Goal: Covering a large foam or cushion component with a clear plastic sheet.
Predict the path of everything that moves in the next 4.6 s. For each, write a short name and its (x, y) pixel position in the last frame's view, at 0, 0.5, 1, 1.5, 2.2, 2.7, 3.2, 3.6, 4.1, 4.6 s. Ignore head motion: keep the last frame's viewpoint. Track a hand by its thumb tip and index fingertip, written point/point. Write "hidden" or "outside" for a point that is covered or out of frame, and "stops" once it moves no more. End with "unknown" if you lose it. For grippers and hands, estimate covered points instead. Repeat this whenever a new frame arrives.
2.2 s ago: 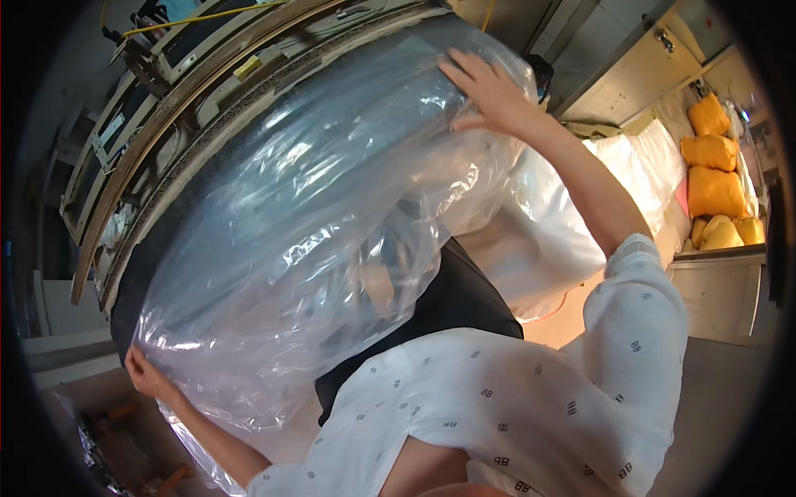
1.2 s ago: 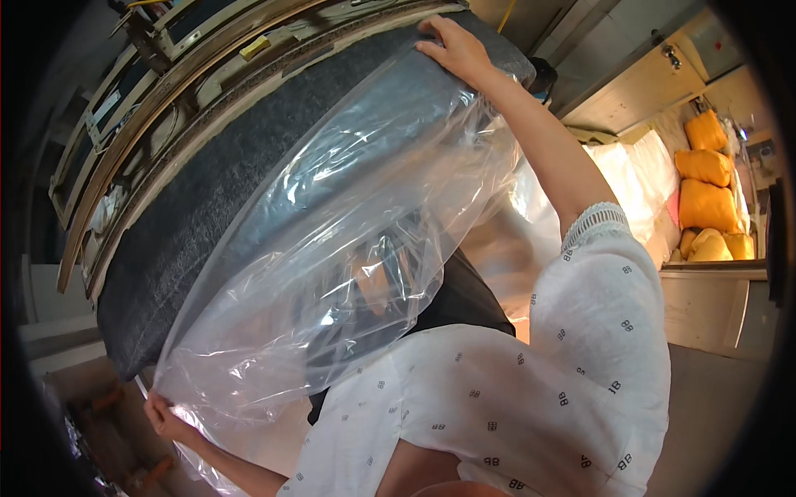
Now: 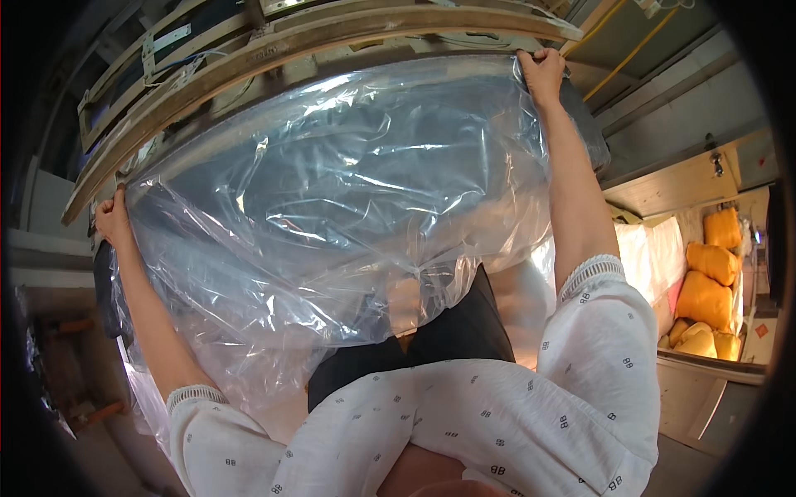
clear plastic sheet: (342, 205) (345, 202) (329, 229) (294, 258) (308, 228) (271, 237) (210, 393) (249, 467) (253, 479) (253, 479)
left hand: (117, 187)/(116, 199) (99, 208)/(106, 204) (100, 260)/(99, 252) (221, 350)/(223, 335) (347, 319)/(355, 307) (329, 388)/(338, 385) (259, 463)/(266, 467) outside (179, 423)/(169, 424) (288, 421)/(281, 419)
right hand: (522, 54)/(537, 56) (548, 44)/(549, 57) (573, 94)/(559, 86) (507, 310)/(509, 240) (376, 313)/(361, 281) (298, 275)/(291, 248) (306, 337)/(294, 317) (474, 122)/(461, 107) (479, 116)/(469, 101) (523, 132)/(514, 119)

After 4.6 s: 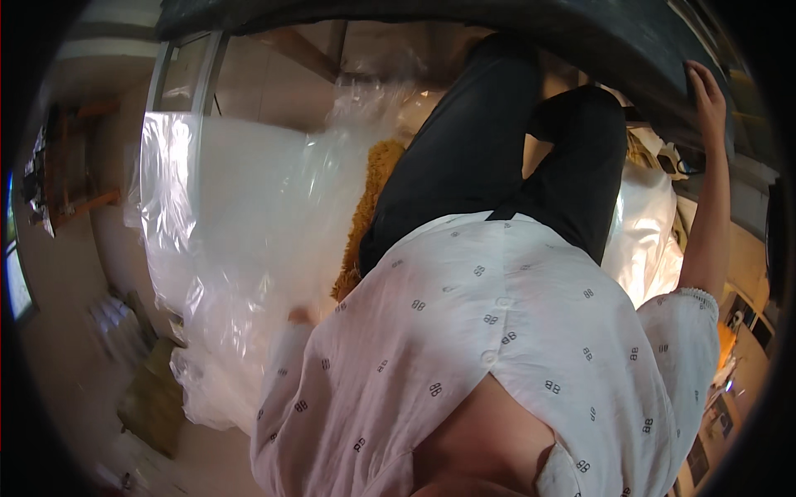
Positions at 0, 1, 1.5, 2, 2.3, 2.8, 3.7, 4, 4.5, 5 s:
clear plastic sheet: hidden (635, 233) (627, 220) (596, 261) (636, 262) (724, 271) (571, 64) (539, 40) (523, 62) (581, 44)
left hand: (305, 233)/(295, 229) outside outside outside outside (655, 170)/(658, 158) outside outside outside outside
right hand: (694, 75)/(689, 63) (638, 179)/(634, 179) (620, 212)/(620, 220) (582, 354)/(583, 350) (647, 298)/(641, 289) unknown

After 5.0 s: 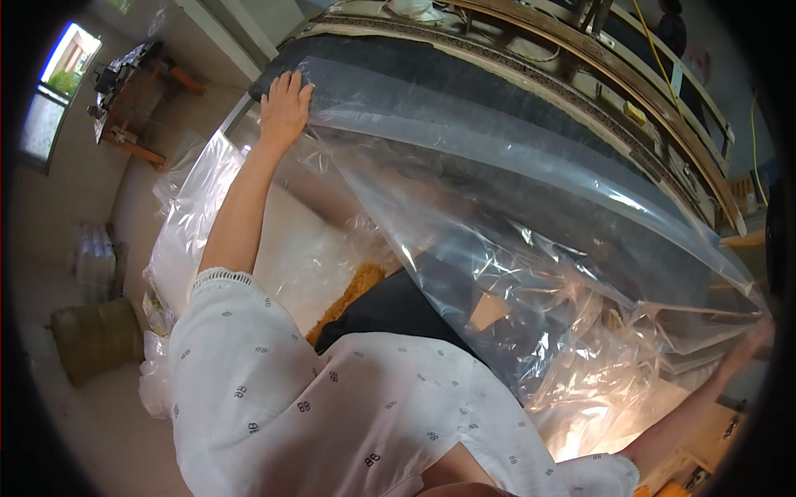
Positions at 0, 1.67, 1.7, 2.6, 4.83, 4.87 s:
clear plastic sheet: (522, 242) (548, 180) (550, 178) (536, 147) stops
clear plastic sheet: (199, 211) (199, 211) (176, 233) (226, 249) (542, 319) (549, 319)
left hand: (310, 89)/(296, 72) (224, 203)/(222, 211) (224, 201)/(220, 209) (350, 330)/(349, 316) (354, 165)/(369, 149) (331, 161)/(345, 146)
right hand: (749, 323)/(758, 308) (679, 224)/(686, 212) (680, 226)/(687, 213) (295, 213)/(296, 197) (710, 366)/(716, 361) (710, 362)/(714, 357)

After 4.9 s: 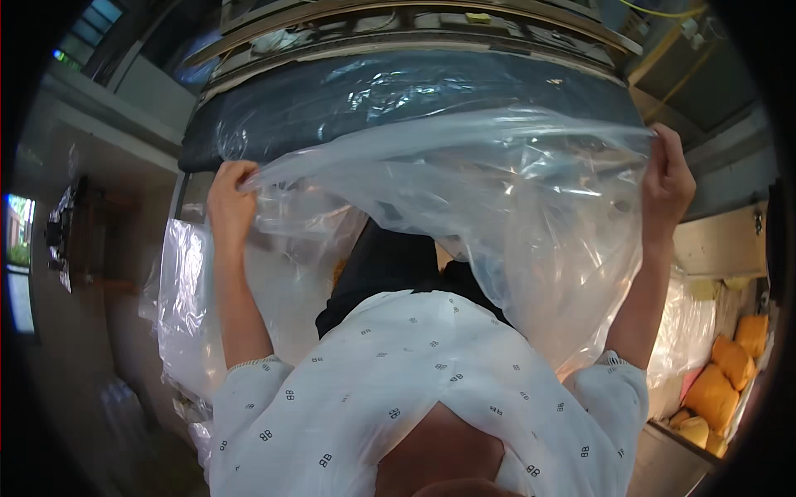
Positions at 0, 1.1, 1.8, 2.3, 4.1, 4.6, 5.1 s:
clear plastic sheet: (417, 87) (417, 87) (417, 87) (417, 87) (443, 135) (444, 148) (439, 147)
clear plastic sheet: (473, 193) (366, 173) (356, 166) (370, 178) (451, 122) (449, 138) (444, 131)
left hand: (252, 179)/(256, 163) (242, 111)/(232, 116) (231, 105)/(224, 111) (233, 102)/(230, 104) (145, 146)/(149, 140) (194, 101)/(194, 103) (193, 97)/(193, 101)
right hand: (654, 136)/(654, 129) (614, 134)/(614, 138) (635, 191)/(636, 184) (643, 247)/(639, 254) (666, 46)/(666, 44) (623, 82)/(624, 81) (615, 71)/(620, 76)

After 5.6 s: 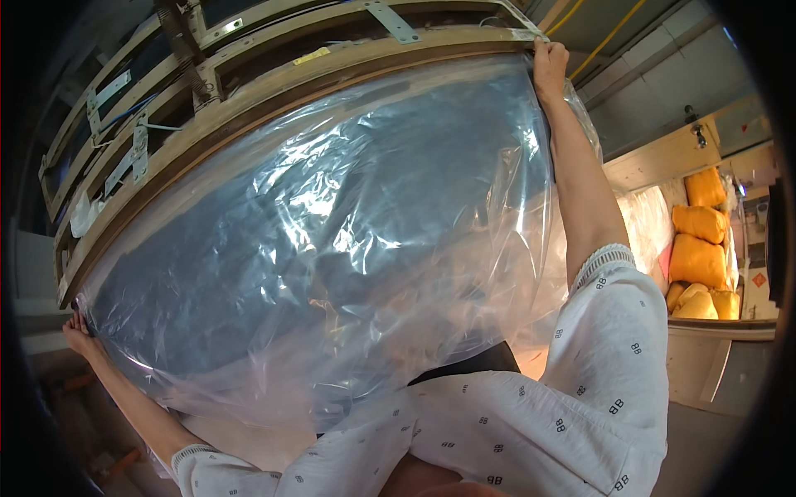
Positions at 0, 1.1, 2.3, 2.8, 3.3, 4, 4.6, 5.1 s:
clear plastic sheet: (336, 230) (386, 279) (476, 318) (393, 188) (307, 228) (371, 206) (321, 217) (394, 253)
clear plastic sheet: (336, 255) (476, 407) (413, 378) (337, 314) (337, 371) (304, 391) (312, 308) (459, 368)
left hand: (66, 320)/(70, 314) (564, 227)/(547, 221) (98, 294)/(96, 290) (97, 362)/(97, 359) (96, 335)/(94, 335) (85, 314)/(85, 313) (80, 305)/(79, 306) (89, 300)/(86, 293)
right hand: (535, 40)/(544, 49) (658, 243)/(638, 229) (646, 340)/(647, 339) (594, 129)/(591, 108) (560, 87)/(553, 92) (493, 347)/(476, 335) (505, 329)/(504, 318) (714, 210)/(721, 188)

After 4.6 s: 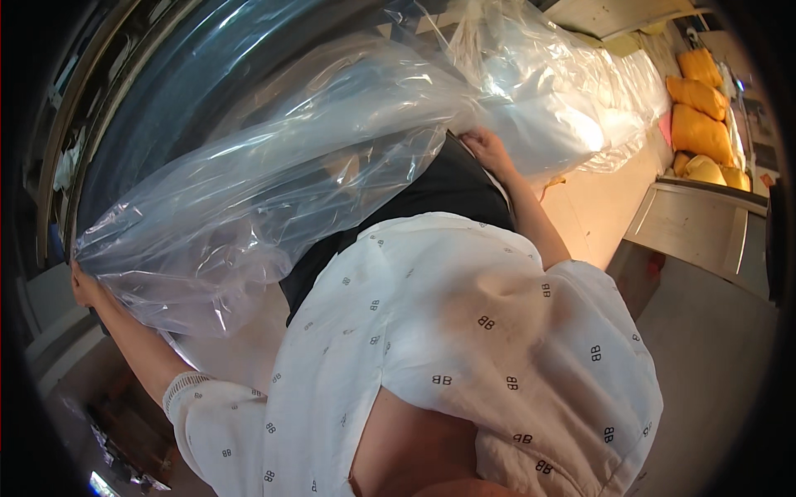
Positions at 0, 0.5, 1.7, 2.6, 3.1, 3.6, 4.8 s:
clear plastic sheet: (274, 106) (320, 77) hidden (317, 60) (280, 52) (277, 104) (254, 88)
clear plastic sheet: (280, 186) (355, 117) (315, 153) (335, 137) (305, 132) (285, 126) (261, 108)
left hand: (75, 264)/(76, 269) (79, 249)/(78, 250) unknown

